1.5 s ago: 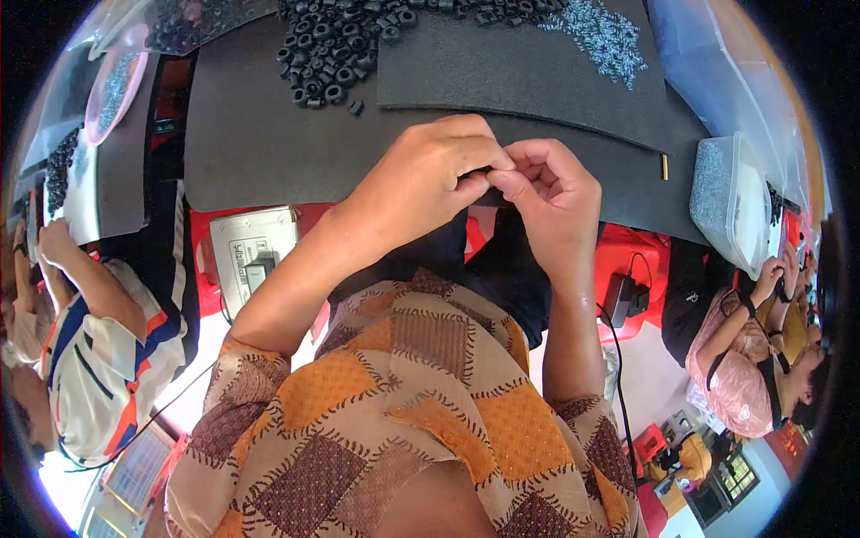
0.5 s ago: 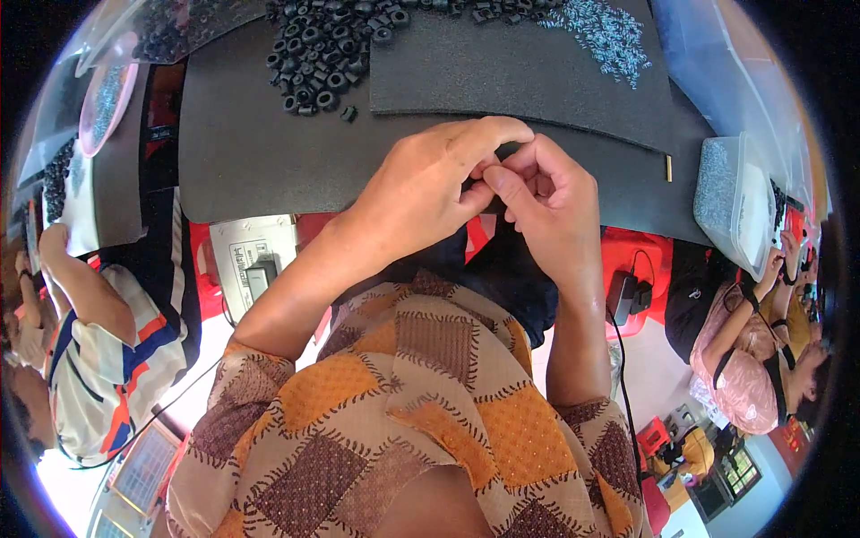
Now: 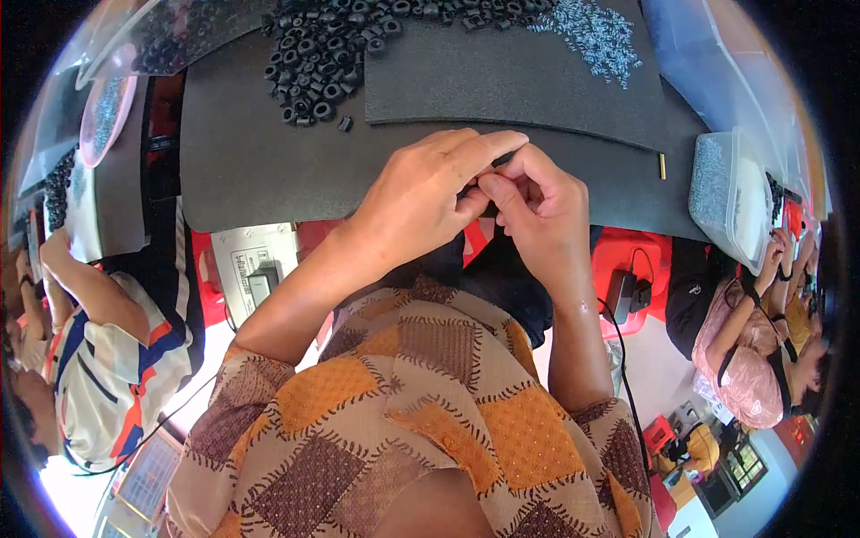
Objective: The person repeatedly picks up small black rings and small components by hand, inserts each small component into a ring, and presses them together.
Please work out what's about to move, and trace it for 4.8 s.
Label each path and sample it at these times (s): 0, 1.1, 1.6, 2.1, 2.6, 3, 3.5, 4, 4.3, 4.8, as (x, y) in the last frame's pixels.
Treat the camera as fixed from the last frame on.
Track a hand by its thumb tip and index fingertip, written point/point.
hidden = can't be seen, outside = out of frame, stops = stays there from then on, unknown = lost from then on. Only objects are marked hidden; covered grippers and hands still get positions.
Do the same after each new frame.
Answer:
black ring with fitted insert: hidden hidden hidden (492, 166) (489, 154) (486, 153) (493, 171) (494, 210) (492, 219) (490, 230)
left hand: (483, 189)/(521, 136) (488, 186)/(521, 132) (490, 186)/(527, 133) (485, 177)/(503, 157) (482, 165)/(493, 143) (477, 160)/(491, 131) (474, 171)/(493, 146) (488, 211)/(500, 151) (489, 224)/(498, 141) (488, 243)/(510, 170)
right hand: (487, 177)/(507, 188) (490, 174)/(512, 185) (490, 170)/(507, 182) (513, 186)/(523, 166) (494, 182)/(509, 145) (486, 181)/(503, 169) (493, 191)/(508, 182) (493, 223)/(509, 180) (487, 244)/(487, 199) (483, 255)/(484, 209)

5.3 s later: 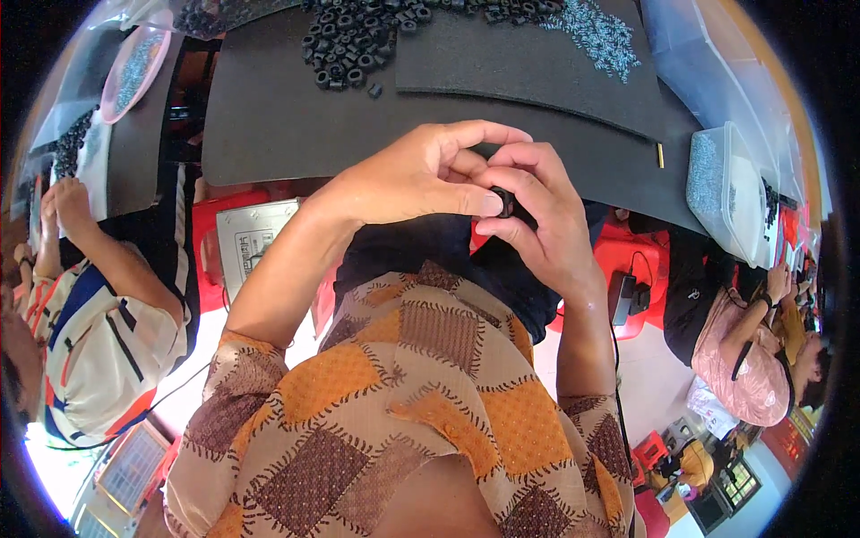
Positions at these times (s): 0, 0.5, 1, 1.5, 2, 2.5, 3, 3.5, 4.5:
black ring with fitted insert: (503, 202) (501, 192) (500, 195) (487, 217) (487, 207) (482, 192) (490, 187) (492, 179) (495, 170)
left hand: (499, 215)/(520, 144) (496, 250)/(538, 142) (494, 233)/(502, 168) (479, 203)/(491, 175) (484, 208)/(500, 156) (492, 204)/(502, 140) (486, 187)/(501, 134) (486, 168)/(502, 123) (480, 171)/(493, 154)
right hand: (476, 228)/(484, 180) (476, 210)/(488, 174) (476, 218)/(483, 180) (460, 236)/(464, 198) (458, 233)/(467, 194) (464, 224)/(464, 171) (472, 210)/(472, 169) (478, 209)/(478, 156) (490, 186)/(510, 174)

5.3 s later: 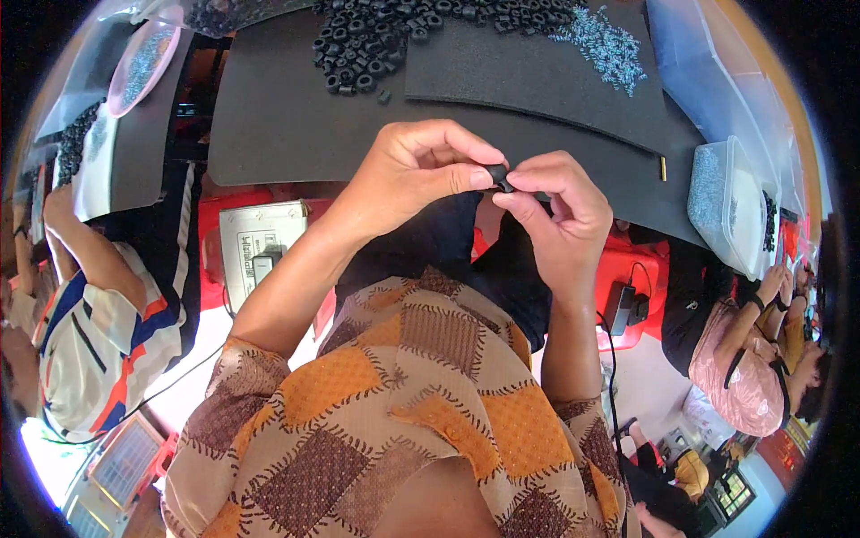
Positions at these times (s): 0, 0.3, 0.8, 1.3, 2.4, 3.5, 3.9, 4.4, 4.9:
black ring with fitted insert: (499, 178) (498, 185) (505, 200) (503, 205) (492, 193) (489, 191) (492, 196) (498, 195) (509, 199)
left hand: (484, 177)/(491, 160) (485, 187)/(493, 173) (502, 202)/(503, 131) (502, 209)/(510, 143) (497, 209)/(511, 143) (494, 208)/(509, 158) (493, 209)/(509, 159) (500, 210)/(511, 155) (509, 245)/(522, 170)
right hand: (495, 198)/(514, 181) (491, 205)/(513, 186) (489, 229)/(490, 172) (489, 230)/(485, 184) (481, 213)/(482, 175) (477, 213)/(483, 175) (475, 219)/(480, 177) (482, 217)/(491, 179) (491, 213)/(499, 180)

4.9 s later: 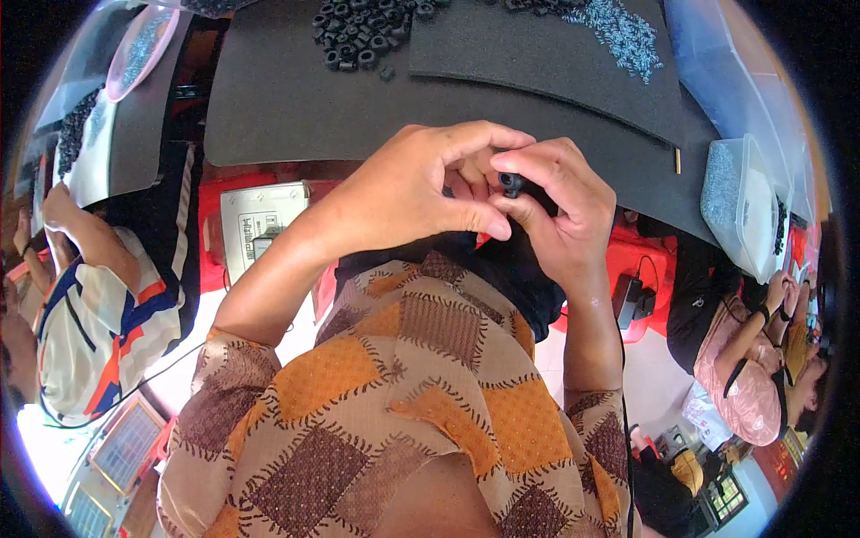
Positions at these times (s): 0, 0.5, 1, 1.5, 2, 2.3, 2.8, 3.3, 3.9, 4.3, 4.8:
black ring with fitted insert: (511, 183) (502, 170) (493, 166) hidden hidden hidden hidden (497, 134) (528, 154) (507, 140) (516, 138)
left hand: (509, 232)/(526, 152) (494, 182)/(509, 125) (490, 178)/(503, 145) (473, 162)/(482, 147) (479, 170)/(477, 153) (484, 169)/(485, 152) (486, 167)/(487, 152) (485, 134)/(499, 128) (515, 156)/(526, 145) (496, 141)/(506, 124) (503, 145)/(513, 126)
right hand: (491, 197)/(500, 161) (482, 187)/(491, 147) (481, 181)/(476, 143) (484, 179)/(477, 152) (485, 159)/(501, 160) (487, 158)/(508, 157) (488, 160)/(505, 162) (495, 157)/(511, 112) (524, 173)/(544, 156) (503, 161)/(520, 150) (524, 142)/(520, 158)

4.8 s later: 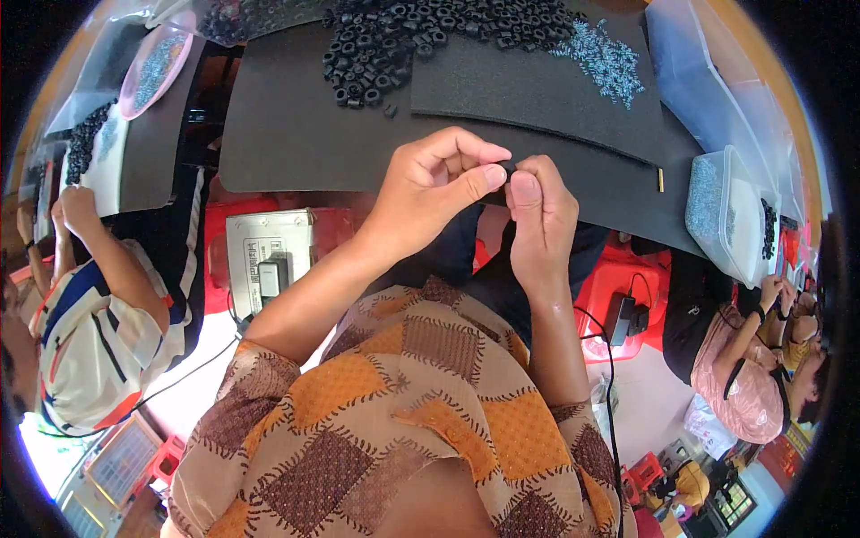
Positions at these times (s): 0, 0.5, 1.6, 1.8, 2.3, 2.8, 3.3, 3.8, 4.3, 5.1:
black ring with fitted insert: (508, 168) (507, 170) (518, 183) (706, 98) hidden hidden hidden hidden hidden hidden
black plastic ring: hidden hidden hidden hidden hidden (455, 23) (460, 64) (474, 85) (503, 87) (472, 90)
left hand: (496, 175)/(505, 158) (495, 166)/(506, 157) (494, 180)/(509, 142) (492, 168)/(510, 142) (444, 73)/(437, 68) (457, 38)/(461, 17) (442, 74)/(461, 47) (464, 93)/(473, 51) (477, 97)/(487, 72) (466, 105)/(473, 69)
right hand: (515, 172)/(512, 186) (509, 177)/(517, 184) (503, 194)/(503, 165) (687, 96)/(693, 78) (636, 88)/(632, 85) (593, 92)/(600, 94) (596, 90)/(598, 94) (543, 102)/(542, 95) (500, 97)/(515, 88) (597, 93)/(604, 89)

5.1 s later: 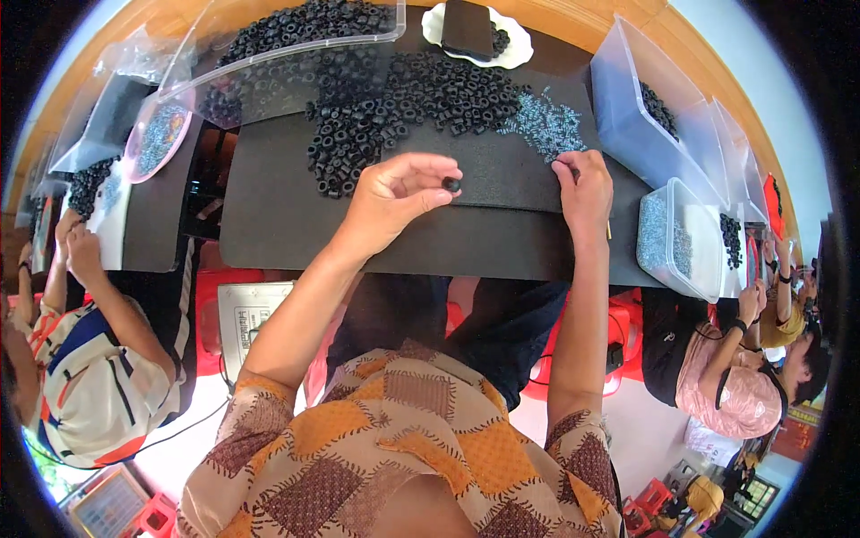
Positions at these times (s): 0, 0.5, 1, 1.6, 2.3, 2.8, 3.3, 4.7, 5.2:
black plastic ring: (451, 184) (456, 192) (468, 213) (442, 216) (424, 199) (425, 202) (425, 205) (438, 219) (441, 221)
small bluish metal spring: (555, 160) (561, 172) (477, 213) hidden hidden hidden hidden hidden hidden
small black plastic insert: hidden hidden hidden hidden (443, 125) (472, 177) (441, 206) (447, 219) (448, 222)
left hand: (447, 198)/(451, 164) (450, 201)/(455, 163) (461, 222)/(473, 184) (438, 223)/(440, 188) (423, 209)/(423, 179) (425, 212)/(421, 177) (425, 214)/(423, 176) (427, 218)/(433, 207) (431, 215)/(440, 213)
right hand: (559, 164)/(565, 159) (567, 175)/(570, 172) (488, 221)/(490, 212) (459, 202)/(464, 189) (452, 129)/(453, 117) (468, 185)/(474, 172) (449, 215)/(449, 202) (443, 235)/(451, 220) (441, 238)/(452, 225)

